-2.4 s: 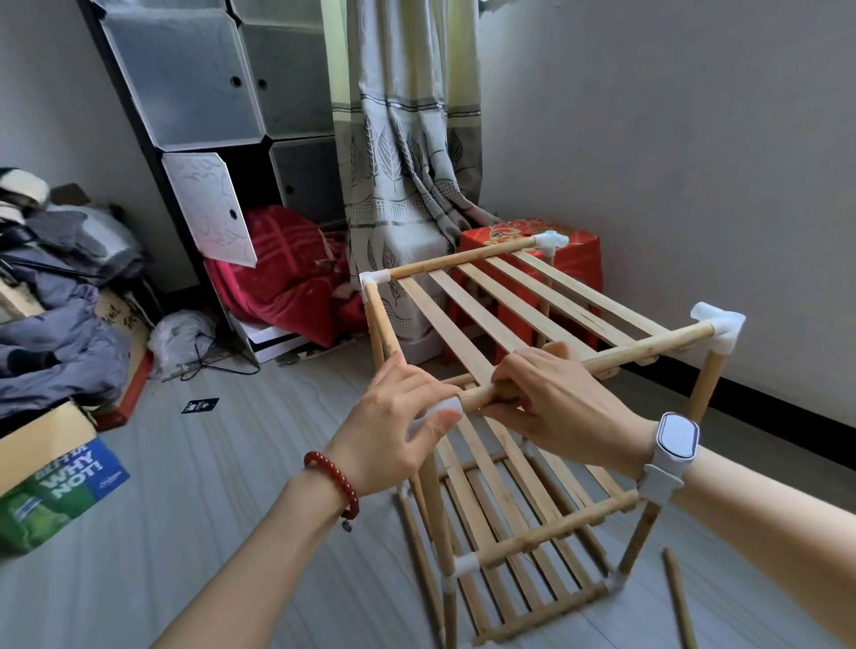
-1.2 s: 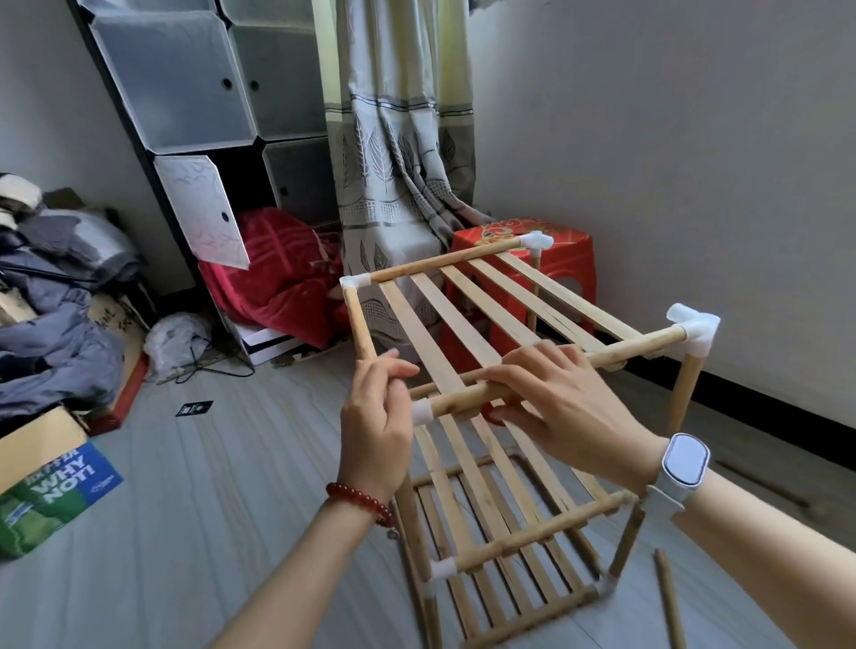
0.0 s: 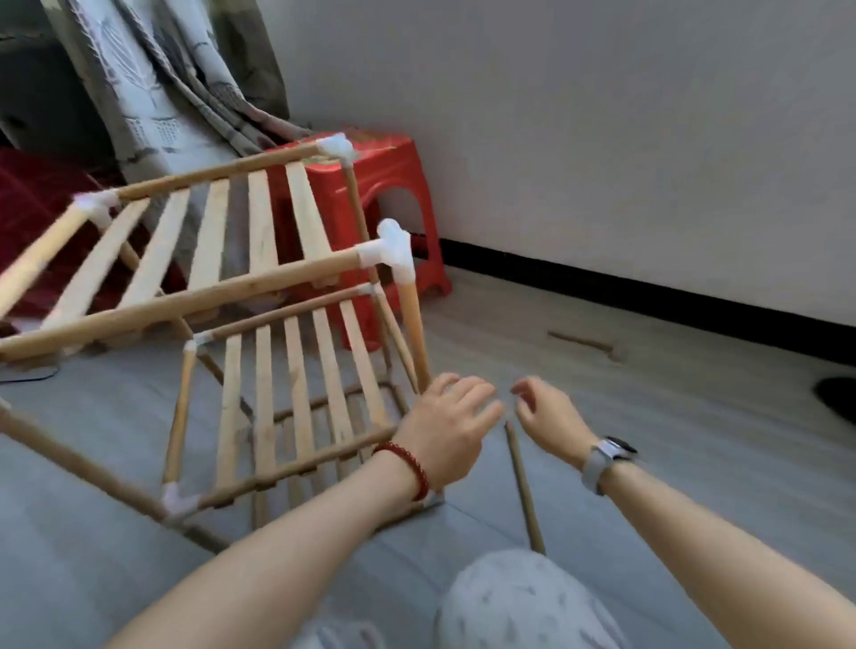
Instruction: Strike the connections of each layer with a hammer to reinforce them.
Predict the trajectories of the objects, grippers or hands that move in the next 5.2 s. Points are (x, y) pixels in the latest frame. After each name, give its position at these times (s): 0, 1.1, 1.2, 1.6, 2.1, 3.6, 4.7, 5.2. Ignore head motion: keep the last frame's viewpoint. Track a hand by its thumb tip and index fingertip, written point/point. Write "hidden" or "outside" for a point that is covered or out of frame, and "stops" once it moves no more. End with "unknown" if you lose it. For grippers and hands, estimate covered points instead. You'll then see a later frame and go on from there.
three-tier wooden slatted rack: (254, 348) (254, 348) (254, 348) (220, 360) (189, 420) (253, 421) (249, 376) (242, 376)
wooden rod: (523, 487) (525, 349) (532, 312) (539, 269) (370, 313) (205, 374) (275, 370) (275, 370)
left hand: (467, 431)/(493, 413) (511, 285)/(509, 283) (476, 238)/(471, 221) (390, 232)/(377, 244) (242, 401)/(264, 331) outside/(13, 370) (385, 280)/(422, 226) (403, 253)/(415, 231)
right hand: (519, 395)/(512, 389) (522, 360)/(519, 361) (525, 338)/(528, 334) (529, 293)/(533, 280) (373, 334)/(356, 291) (47, 432)/(101, 436) (400, 260)/(399, 296) (447, 261)/(444, 303)

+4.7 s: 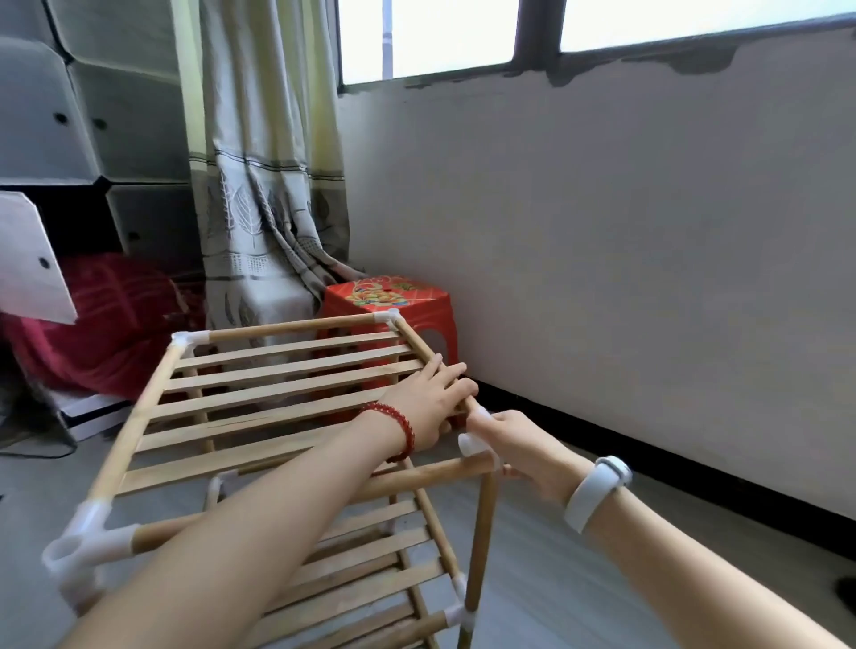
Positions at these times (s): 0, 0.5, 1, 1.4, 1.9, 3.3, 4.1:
three-tier wooden slatted rack: (314, 488) (319, 488) (314, 496) (317, 496) (312, 513) (342, 501) (405, 490)
wooden rod: (354, 491) (354, 491) (330, 481) (319, 489) (307, 493) (506, 364) (506, 364)
left hand: (437, 421)/(471, 382) (465, 408)/(473, 391) (465, 453)/(463, 456) (465, 456)/(458, 464) (430, 448)/(411, 466) (216, 495)/(219, 471) (264, 403)/(305, 392)
right hand: (460, 412)/(456, 439) (495, 418)/(493, 451) (491, 415)/(482, 448) (482, 415)/(468, 446) (518, 382)/(487, 396) (243, 485)/(260, 463) (300, 455)/(309, 445)

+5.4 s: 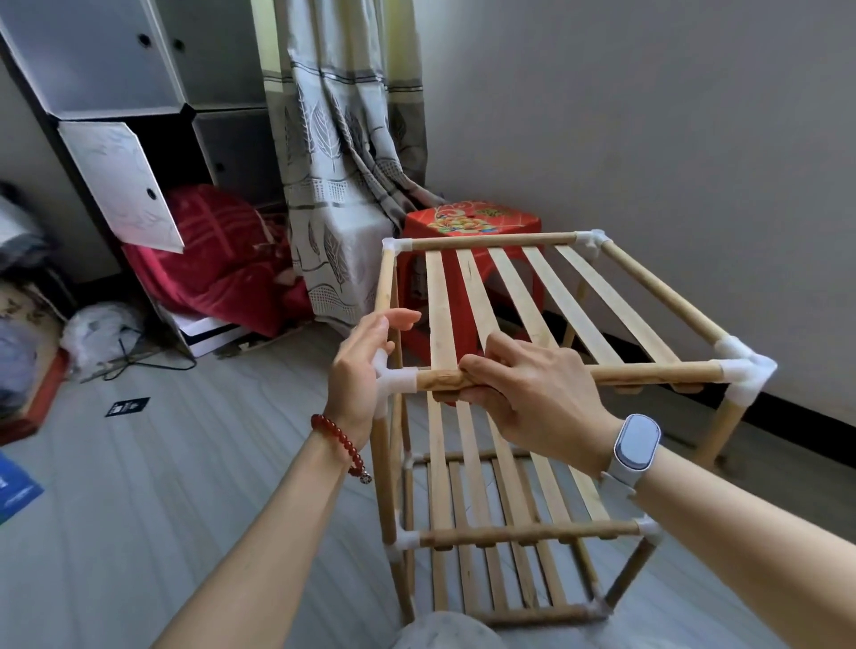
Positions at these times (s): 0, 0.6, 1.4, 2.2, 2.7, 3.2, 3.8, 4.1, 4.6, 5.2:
three-tier wooden slatted rack: (528, 422) (513, 420) (484, 413) (479, 413) (478, 474) stops
small wooden mallet: (700, 449) (700, 449) (700, 449) (700, 449) (700, 449) (700, 449) (693, 445) (701, 484) (739, 513) (808, 380)
left hand: (384, 321)/(422, 318) (386, 332)/(408, 317) (343, 323)/(361, 315) (358, 335)/(351, 320) outside (702, 508)/(689, 488) (688, 558)/(672, 505) (685, 557)/(669, 505) (758, 509)/(734, 501) outside
right hand: (459, 386)/(463, 372) (739, 315)/(730, 297) (693, 332)/(686, 309) (648, 360)/(628, 343) outside (797, 543)/(784, 531) (718, 476)/(716, 453) (735, 514)/(727, 502) (793, 565)/(777, 544) outside

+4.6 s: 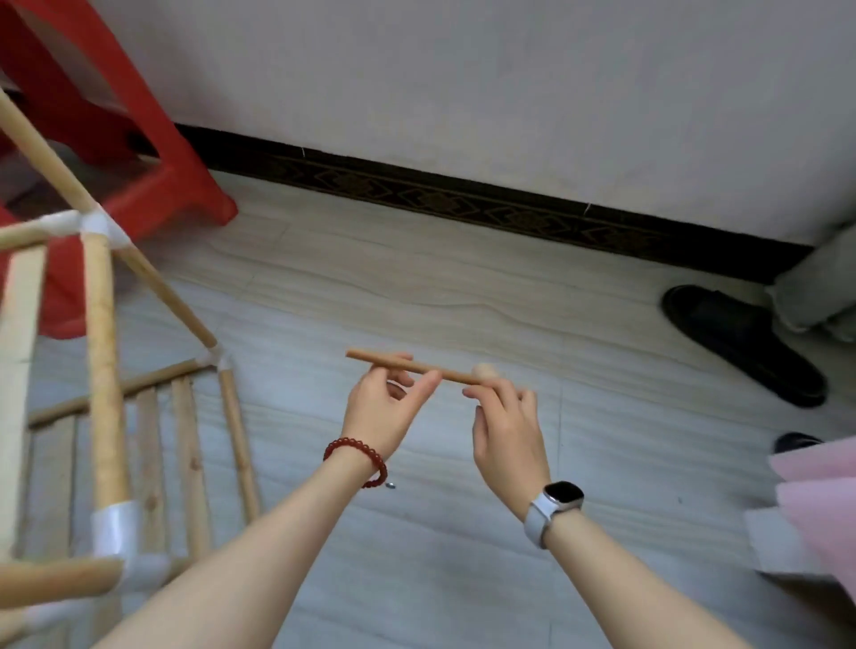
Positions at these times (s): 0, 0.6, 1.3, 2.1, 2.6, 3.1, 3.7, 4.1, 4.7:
three-tier wooden slatted rack: (94, 428) (94, 428) (94, 428) (94, 428) outside (11, 350) (22, 344) (22, 340) (15, 347)

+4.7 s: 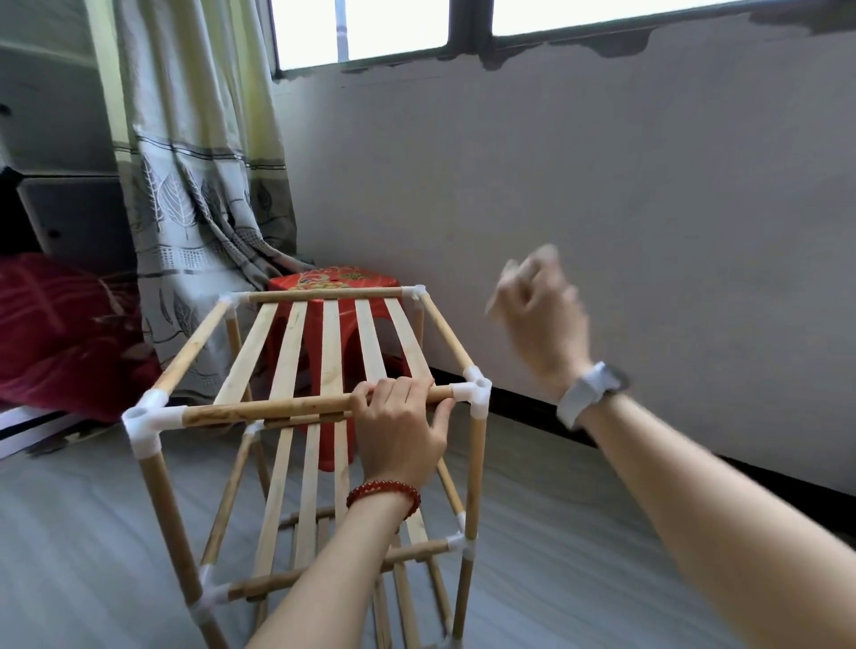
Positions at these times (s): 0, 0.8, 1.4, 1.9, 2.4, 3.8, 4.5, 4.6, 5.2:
three-tier wooden slatted rack: (321, 468) (333, 471) (394, 457) (457, 421) (486, 439) (482, 445) (493, 471) (489, 466) (527, 462)
small wooden mallet: (548, 314) (467, 399) (546, 404) (720, 372) (776, 295) (792, 392) (634, 437) (635, 417) (847, 395)
left hand: (447, 402)/(427, 394) (328, 399)/(323, 366) (324, 452)/(349, 412) (611, 382)/(598, 363) (598, 405)/(590, 396) (577, 430)/(584, 388) (433, 433)/(438, 391) (476, 453)/(489, 393) (721, 414)/(699, 413)
right hand: (499, 275)/(515, 288) (413, 367)/(419, 365) (490, 366)/(506, 357) (661, 325)/(678, 343) (696, 255)/(719, 267) (662, 331)/(680, 342) (555, 379)/(555, 379) (583, 366)/(587, 362) (740, 348)/(758, 357)

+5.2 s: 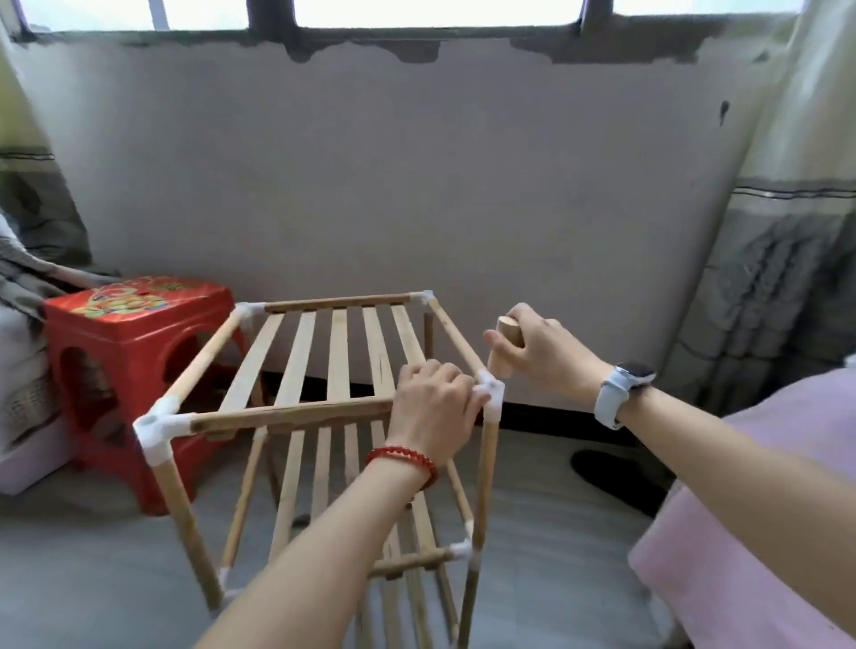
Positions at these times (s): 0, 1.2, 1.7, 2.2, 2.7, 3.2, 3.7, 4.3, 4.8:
three-tier wooden slatted rack: (334, 462) (327, 467) (330, 471) (331, 469) (331, 481) (341, 465) (369, 444) (371, 449) (367, 454)
wooden rod: (203, 359) (203, 359) (203, 359) (203, 359) (203, 359) (212, 395) (341, 387) (357, 395) (349, 398)
small wooden mallet: (555, 355) (600, 351) (560, 358) (578, 403) (366, 426) (511, 401) (577, 343) (594, 313) (608, 399)
left hand: (480, 384)/(472, 386) (457, 413)/(446, 411) (452, 422)/(443, 417) (436, 426)/(437, 404) (179, 438)/(182, 401) (337, 453)/(357, 412) (497, 396)/(468, 393) (481, 390)/(476, 391) (478, 413)/(470, 411)
right hand: (487, 327)/(504, 333) (497, 296)/(512, 296) (505, 294)/(515, 295) (471, 350)/(483, 354) (299, 394)/(314, 399) (435, 351)/(452, 352) (510, 315)/(527, 321) (539, 254)/(554, 263) (514, 303)/(523, 306)

